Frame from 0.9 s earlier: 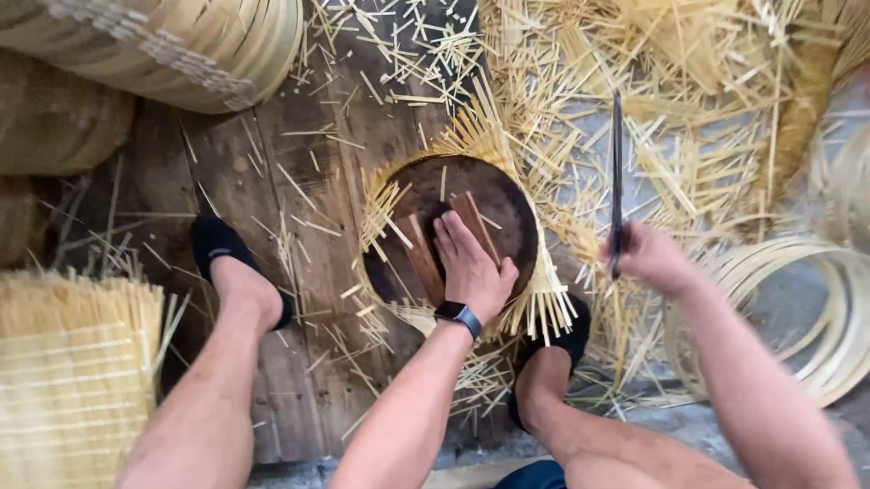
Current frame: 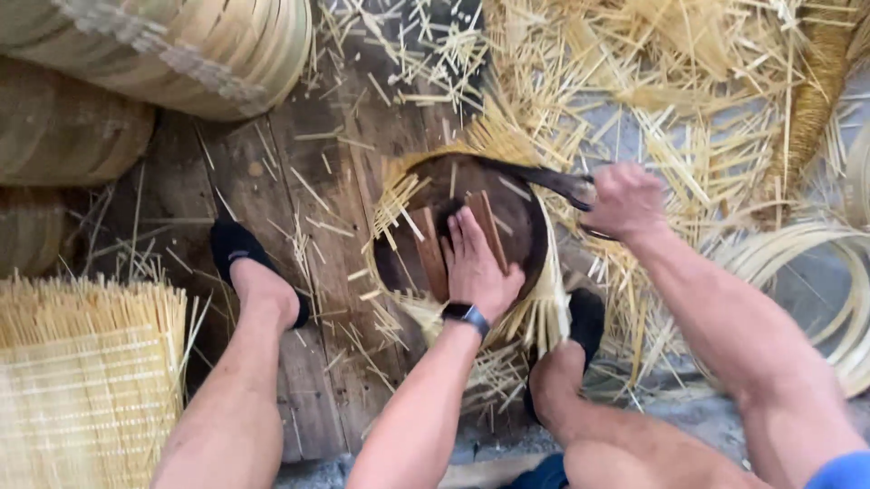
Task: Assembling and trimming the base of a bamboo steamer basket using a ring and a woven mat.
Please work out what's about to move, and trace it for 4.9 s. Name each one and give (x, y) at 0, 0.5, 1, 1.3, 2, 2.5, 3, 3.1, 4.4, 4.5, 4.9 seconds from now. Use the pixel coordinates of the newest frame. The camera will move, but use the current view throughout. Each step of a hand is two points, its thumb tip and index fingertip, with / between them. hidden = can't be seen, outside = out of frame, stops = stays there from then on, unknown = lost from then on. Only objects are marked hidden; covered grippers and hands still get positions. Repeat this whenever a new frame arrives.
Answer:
large black scissors: (557, 183) (565, 190) (555, 181) (559, 208) (559, 183) (563, 194) (562, 179) (544, 186) (544, 174) (533, 179) (546, 177)
left hand: (512, 271)/(461, 211) (497, 284)/(473, 211) (480, 283)/(479, 222) (485, 280)/(480, 223) (480, 285)/(490, 233) (481, 285)/(487, 233) (468, 295)/(491, 250) (472, 296)/(494, 250) (499, 252)/(434, 217) (500, 254)/(436, 216) (493, 273)/(452, 213)
right hand: (593, 201)/(607, 187) (597, 198)/(613, 197) (588, 194)/(598, 188) (575, 231)/(607, 211) (592, 195)/(604, 194) (597, 205)/(613, 213) (595, 184)/(613, 185) (572, 197)/(600, 183) (594, 169)/(586, 181) (595, 169)/(581, 179) (587, 175)/(604, 175)

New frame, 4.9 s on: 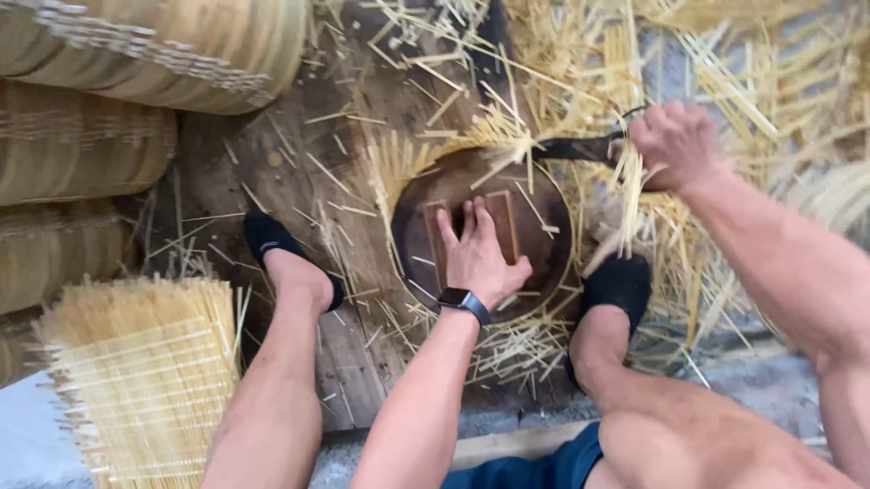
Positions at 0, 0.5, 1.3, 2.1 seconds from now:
large black scissors: (582, 148) (560, 142) (605, 137) (567, 152)
left hand: (526, 259)/(477, 201) (513, 274)/(489, 203) (496, 283)/(503, 239) (483, 280)/(497, 262)
right hand: (630, 139)/(650, 137) (616, 128)/(623, 125) (620, 129)/(645, 142) (587, 158)/(593, 120)

